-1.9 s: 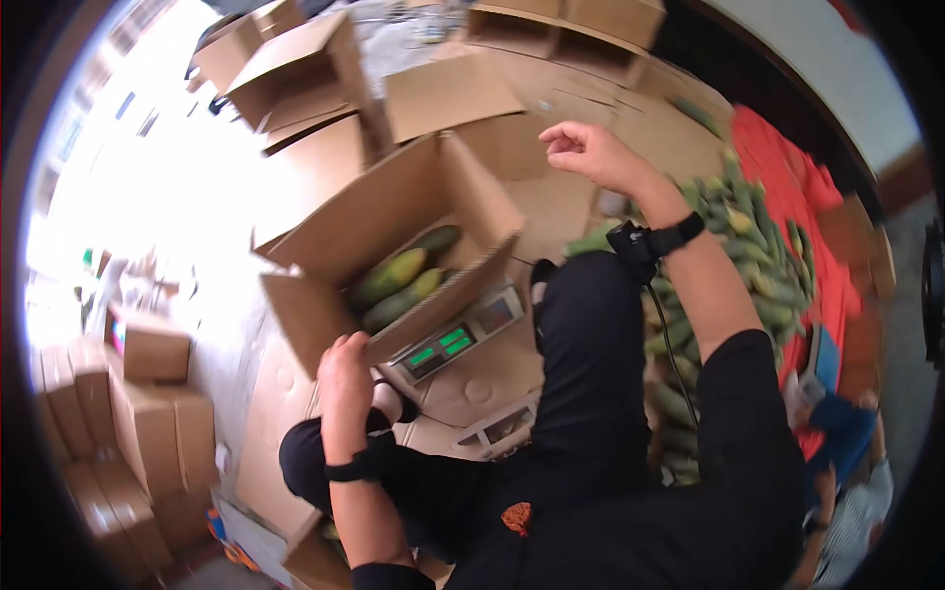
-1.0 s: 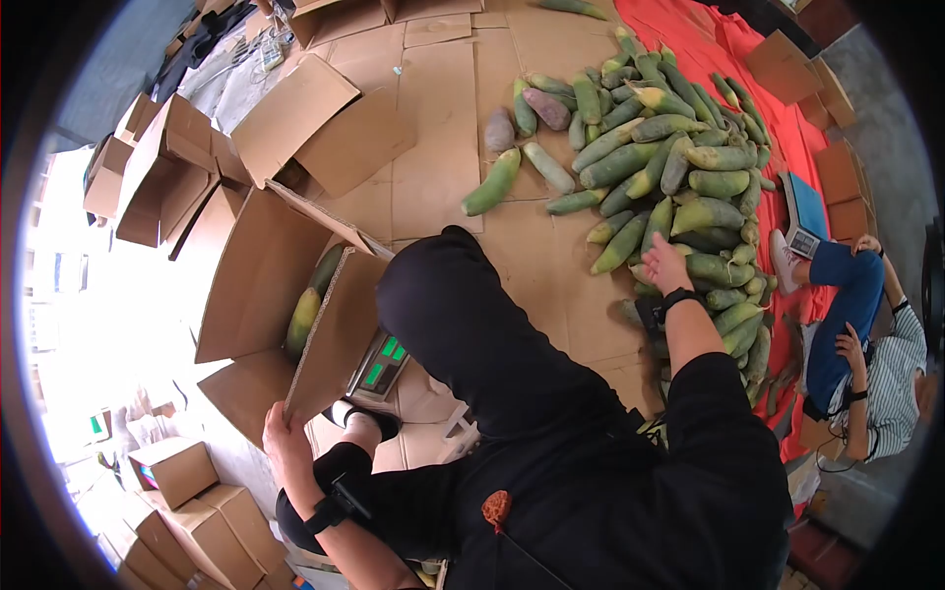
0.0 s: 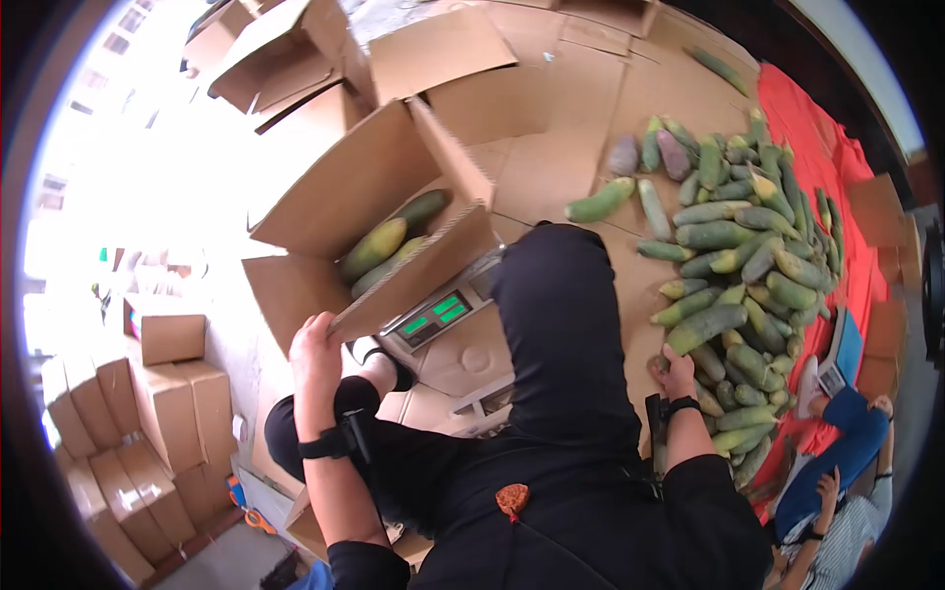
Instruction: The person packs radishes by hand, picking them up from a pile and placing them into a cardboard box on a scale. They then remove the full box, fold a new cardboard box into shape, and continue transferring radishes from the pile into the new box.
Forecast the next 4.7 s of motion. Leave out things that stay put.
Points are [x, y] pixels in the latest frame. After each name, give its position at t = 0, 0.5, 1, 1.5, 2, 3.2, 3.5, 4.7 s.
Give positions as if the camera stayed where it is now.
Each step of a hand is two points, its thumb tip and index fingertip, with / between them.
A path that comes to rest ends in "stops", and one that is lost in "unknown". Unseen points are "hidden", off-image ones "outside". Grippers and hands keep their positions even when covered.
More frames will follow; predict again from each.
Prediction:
large long green radish with yellow tip: [706, 326] [703, 285] [548, 144] [375, 188] [387, 205] stops
thick green radish: [685, 307] [685, 307] [685, 307] [685, 307] [685, 307] [685, 307] [691, 304] [352, 143]
right hand: [668, 345]/[671, 346] [710, 292]/[692, 289] [533, 200]/[449, 208] [310, 222]/[308, 238] [307, 292]/[295, 286] [671, 302]/[668, 311] [674, 302]/[670, 313] [439, 192]/[421, 134]

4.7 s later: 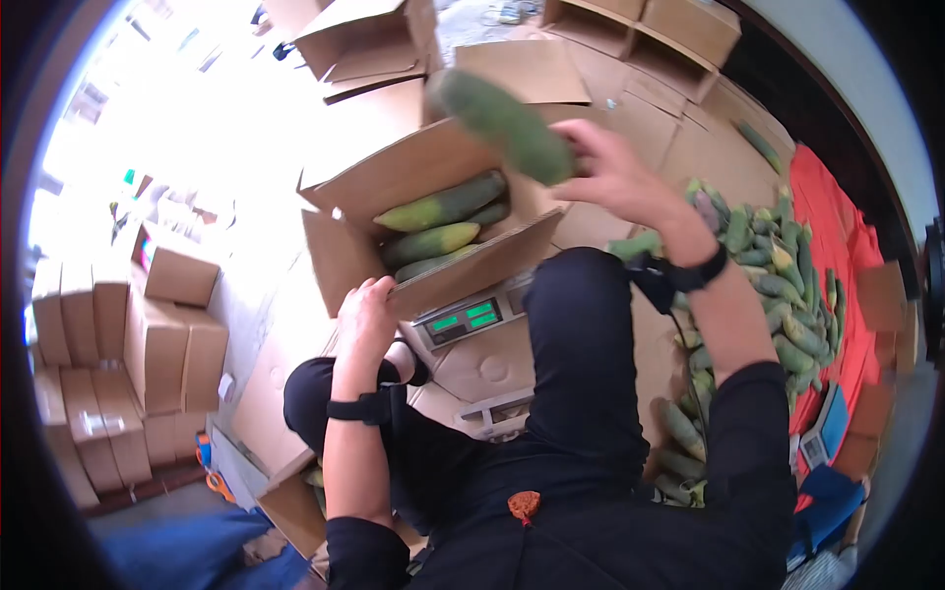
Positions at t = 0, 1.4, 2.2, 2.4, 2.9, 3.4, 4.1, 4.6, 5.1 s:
short yellowish-green radish: hidden hidden hidden hidden hidden hidden [679, 206] [551, 148] [490, 218]
right hand: [555, 192]/[546, 140] [687, 380]/[690, 375] [675, 390]/[678, 392] [680, 384]/[679, 381] [683, 367]/[683, 360] [673, 361]/[673, 353] [715, 198]/[714, 194] [567, 86]/[562, 78] [497, 175]/[486, 167]

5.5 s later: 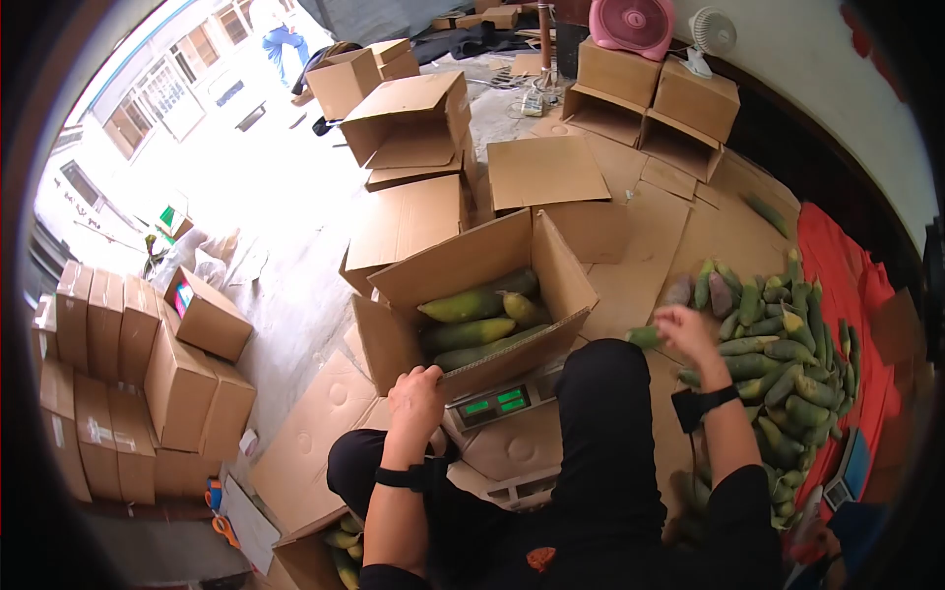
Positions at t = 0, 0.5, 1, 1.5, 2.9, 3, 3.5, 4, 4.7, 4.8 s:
slender dark green radish with yellow tip: [701, 379] [701, 379] [701, 379] [701, 379] [701, 379] [701, 379] [689, 368] [685, 253] [487, 322] [487, 322]
left hand: [440, 385]/[439, 380] [443, 384]/[439, 378] [445, 380]/[441, 377] [445, 384]/[442, 375] [482, 364]/[480, 343] [480, 364]/[479, 343] [468, 373]/[463, 354] [451, 378]/[450, 360] [312, 437]/[313, 427] [325, 455]/[326, 448]
right hand: [660, 324]/[655, 317] [680, 431]/[682, 424] [676, 399]/[690, 385] [649, 385]/[649, 389] [682, 385]/[682, 382] [683, 387]/[682, 383] [680, 371]/[688, 359] [705, 250]/[708, 238] [508, 290]/[504, 275] [515, 289]/[511, 275]

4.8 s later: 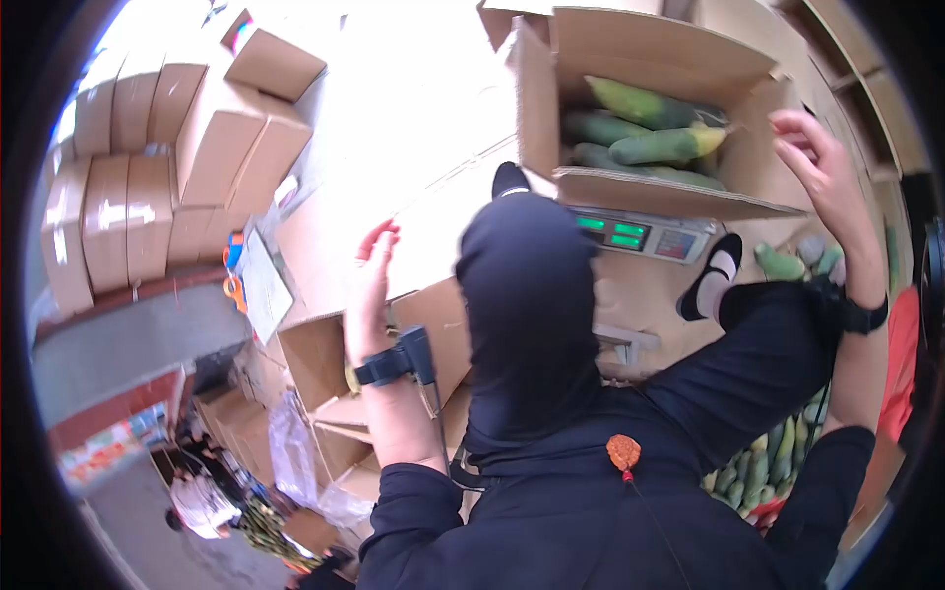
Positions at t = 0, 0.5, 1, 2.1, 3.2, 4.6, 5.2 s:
curved bright green radish: [780, 263] [780, 263] [780, 263] [780, 263] [780, 263] [859, 249] [714, 108]
left hand: [390, 233]/[392, 220] [423, 206]/[414, 193] [514, 241]/[515, 229] [484, 235]/[487, 218] [605, 127]/[611, 79] [641, 152]/[636, 100] [632, 180]/[624, 143]
right hand: [782, 145]/[777, 124] [798, 171]/[794, 157] [812, 171]/[806, 157] [916, 220]/[910, 200] [756, 320]/[757, 317] [893, 296]/[888, 285] [837, 133]/[816, 118]

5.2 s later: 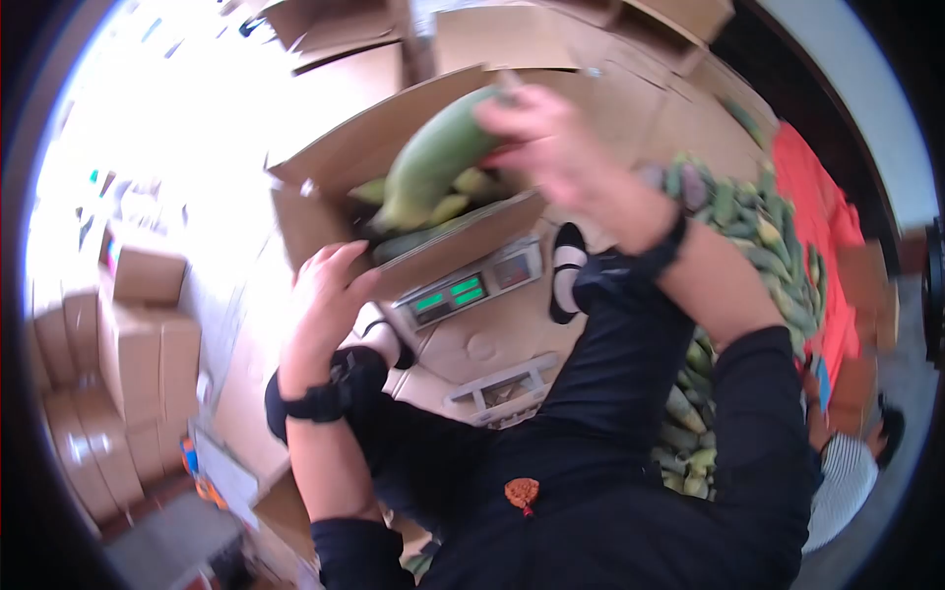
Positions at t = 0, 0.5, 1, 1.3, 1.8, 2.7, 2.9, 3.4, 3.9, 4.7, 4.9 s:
curved bright green radish: [436, 155] [429, 214] stops
pale grey-green radish: [760, 295] [760, 295] [760, 295] [760, 295] [761, 294] [700, 258] [697, 187] [434, 162] [364, 240] stops
left hand: [371, 276]/[359, 249] [375, 275]/[367, 249] [367, 268]/[354, 248] [357, 249]/[346, 233] [366, 253]/[356, 232] [366, 261]/[351, 232] [366, 261]/[350, 232] [363, 263]/[345, 234] [357, 266]/[340, 237] [320, 297]/[298, 264] [282, 395]/[255, 366]
right hand: [487, 104]/[479, 105] [618, 155]/[602, 130] [715, 277]/[718, 275] [735, 308]/[742, 305] [731, 299]/[742, 294] [713, 264]/[710, 254] [722, 211]/[714, 197] [487, 182]/[463, 170] [573, 137]/[559, 126] [560, 158]/[560, 138] [562, 159]/[559, 136]

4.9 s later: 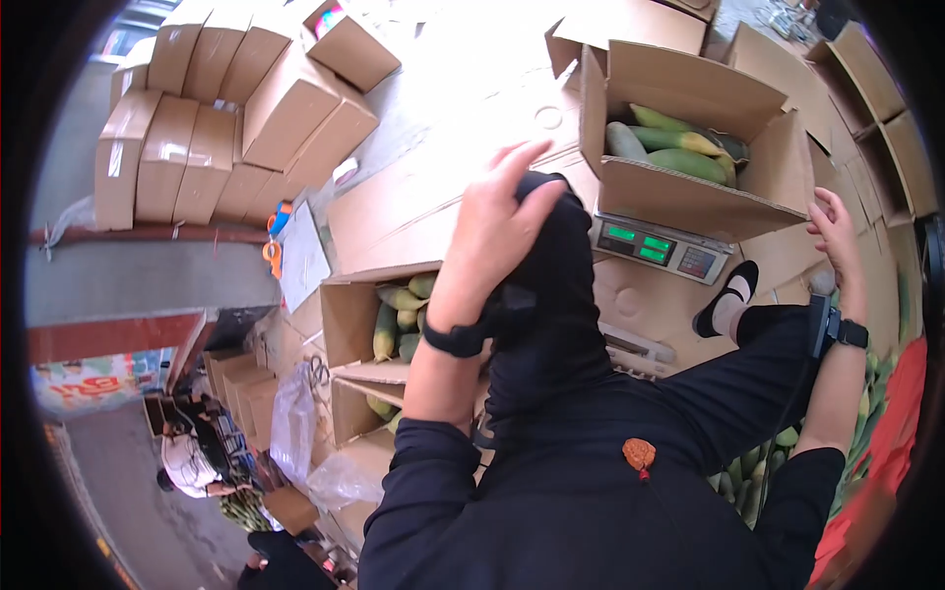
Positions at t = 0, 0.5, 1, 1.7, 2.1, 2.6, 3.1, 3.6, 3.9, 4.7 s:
open cardboard box with a few radishes: [369, 413] [369, 413] [369, 413] [369, 413] [369, 413] [369, 413] [369, 413] [414, 430] [418, 431] [425, 447]
left hand: [553, 185]/[544, 146] [443, 332]/[427, 309] [461, 322]/[445, 299] [473, 282]/[454, 252] [460, 306]/[432, 276] [486, 243]/[470, 218] [478, 251]/[464, 236] [380, 454]/[365, 461] [419, 479]/[425, 489] [394, 404]/[366, 387]
right hand: [811, 206]/[814, 190] [810, 208]/[815, 191] [809, 204]/[813, 189] [809, 165]/[813, 153] [805, 165]/[803, 162] [805, 169]/[805, 178] [800, 170]/[801, 177] [805, 165]/[807, 174] [808, 168]/[810, 175] [802, 169]/[801, 176]

